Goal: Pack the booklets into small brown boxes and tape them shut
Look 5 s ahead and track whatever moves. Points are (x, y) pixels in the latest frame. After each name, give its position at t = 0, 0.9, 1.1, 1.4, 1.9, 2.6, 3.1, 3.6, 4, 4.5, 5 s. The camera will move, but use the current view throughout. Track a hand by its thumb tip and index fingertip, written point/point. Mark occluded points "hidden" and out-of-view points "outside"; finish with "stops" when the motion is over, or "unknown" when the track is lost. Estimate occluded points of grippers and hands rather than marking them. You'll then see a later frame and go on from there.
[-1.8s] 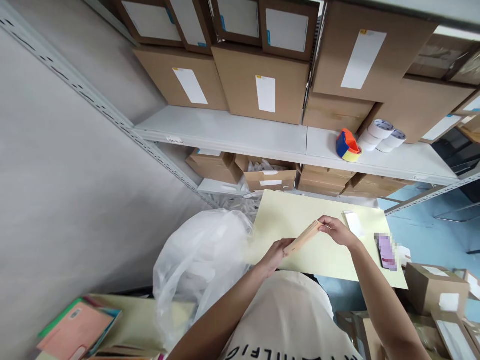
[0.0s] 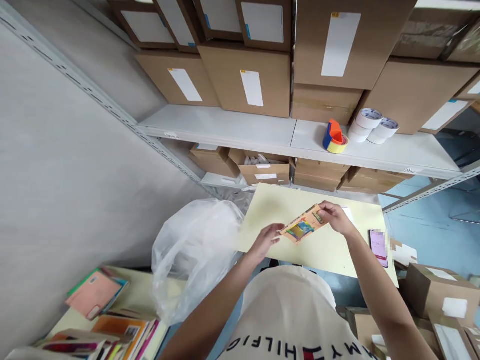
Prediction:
small orange illustrated booklet: (304, 224) (291, 225) (281, 223) (271, 219) (269, 210) (265, 199) stops
orange and blue tape dispenser: (335, 137) (335, 137) (335, 137) (335, 137) hidden hidden (332, 136) (335, 189) (331, 227) stops
left hand: (283, 229)/(284, 229) (281, 223)/(279, 225) (269, 220)/(270, 222) (259, 219)/(261, 217) (256, 214)/(258, 208) (254, 202)/(256, 198) (319, 133)/(322, 135) unknown
right hand: (316, 211)/(313, 213) (301, 224)/(300, 221) (286, 221)/(289, 221) (273, 217)/(275, 217) (270, 211)/(272, 207) (272, 200)/(271, 197) (339, 134)/(340, 136) (341, 202)/(349, 192) (334, 237)/(338, 230) (334, 237)/(337, 231) (337, 236)/(343, 234)

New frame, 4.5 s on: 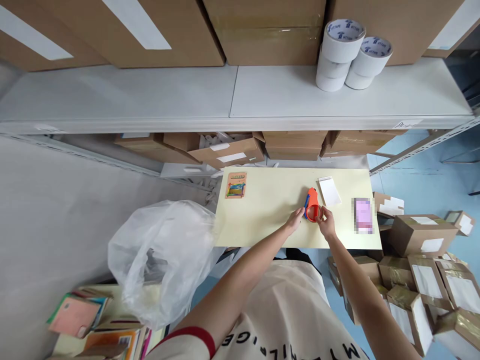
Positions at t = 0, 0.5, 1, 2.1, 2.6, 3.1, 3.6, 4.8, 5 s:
translucent white wrapping sheet: hidden hidden hidden (117, 266) outside (138, 252) (250, 231) (241, 205) (242, 206)
left hand: (305, 206)/(310, 209) (290, 210)/(293, 213) (228, 249)/(230, 244) (121, 277)/(117, 269) outside (23, 278)/(6, 260) (201, 237)/(206, 227) unknown
right hand: (316, 215)/(320, 207) (318, 214)/(327, 209) (274, 217)/(273, 211) (70, 283)/(79, 281) unknown

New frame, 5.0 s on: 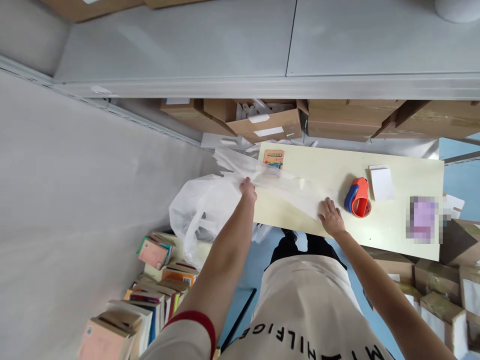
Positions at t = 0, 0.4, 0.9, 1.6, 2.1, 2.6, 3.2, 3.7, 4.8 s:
small orange illustrated booklet: (273, 161) (273, 161) (273, 161) (273, 161) (273, 161) (275, 161) (320, 204) (324, 207) (325, 212)
translucent white wrapping sheet: (277, 184) (278, 183) (288, 190) (292, 193) (281, 200) (281, 200) (281, 200) (288, 199) (291, 204)
left hand: (247, 175)/(247, 175) (245, 178)/(248, 182) (270, 191)/(265, 183) (275, 207)/(255, 184) (276, 203)/(258, 182) (269, 168)/(268, 163) (309, 211)/(309, 200) (317, 222)/(320, 207) (319, 222)/(325, 226)
right hand: (321, 213)/(322, 203) (321, 212)/(322, 200) (329, 216)/(327, 201) (327, 215)/(327, 197) (299, 201)/(304, 188) (274, 170)/(281, 162) (326, 214)/(326, 210) (334, 223)/(343, 214) (314, 226)/(321, 221)

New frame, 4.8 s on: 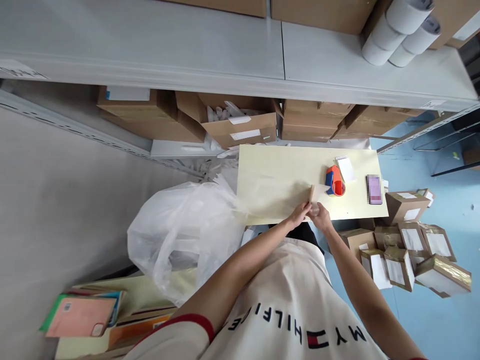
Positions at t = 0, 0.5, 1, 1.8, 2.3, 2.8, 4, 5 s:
small orange illustrated booklet: (313, 196) (297, 197) (298, 193) (311, 194) (293, 193) (309, 193) (290, 183) (245, 154)
translucent white wrapping sheet: (281, 197) (278, 196) (278, 195) (282, 196) (281, 199) (289, 195) (289, 184) (246, 157)
left hand: (311, 204)/(315, 208) (286, 190)/(294, 198) (289, 203)/(286, 202) (304, 209)/(306, 206) (285, 198)/(288, 204) (305, 201)/(307, 201) (288, 193)/(292, 194) (252, 173)/(249, 174)
right hand: (306, 210)/(310, 206) (292, 212)/(289, 213) (292, 209)/(291, 203) (314, 205)/(313, 202) (293, 209)/(296, 202) (313, 208)/(316, 204) (288, 206)/(292, 197) (258, 187)/(259, 174)

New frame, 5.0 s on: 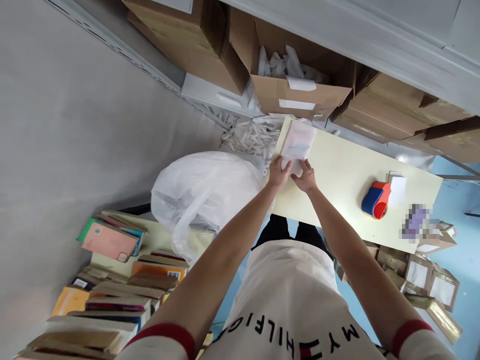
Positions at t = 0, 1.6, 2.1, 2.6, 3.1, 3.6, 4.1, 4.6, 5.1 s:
small brown box with white labels: hidden outside outside outside outside hidden outside outside (448, 355)
left hand: (291, 160)/(286, 157) outside outside outside outside outside outside (312, 295)/(292, 262) (306, 212)/(302, 206)
right hand: (290, 175)/(296, 160) outside unknown

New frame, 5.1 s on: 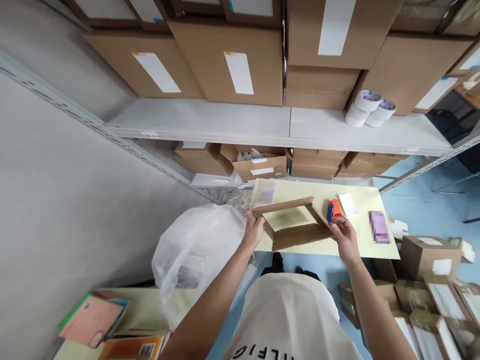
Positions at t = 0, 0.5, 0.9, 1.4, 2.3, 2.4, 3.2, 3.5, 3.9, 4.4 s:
orange and blue tape dispenser: (334, 210) (334, 210) (334, 210) (334, 210) (334, 210) (334, 210) (332, 209) (312, 217) (315, 221) (320, 224)
small brown box with white labels: (293, 223) (301, 223) (299, 220) (295, 224) (298, 224) (298, 224) (299, 225) (301, 231) (298, 232) (296, 231)
right hand: (330, 226)/(331, 222) (330, 235)/(329, 234) (324, 225)/(324, 225) (311, 242)/(309, 234) (310, 233)/(313, 216) (309, 234)/(312, 215) (342, 211)/(337, 206) (317, 208)/(324, 219) (317, 213)/(325, 222) (317, 217)/(329, 226)

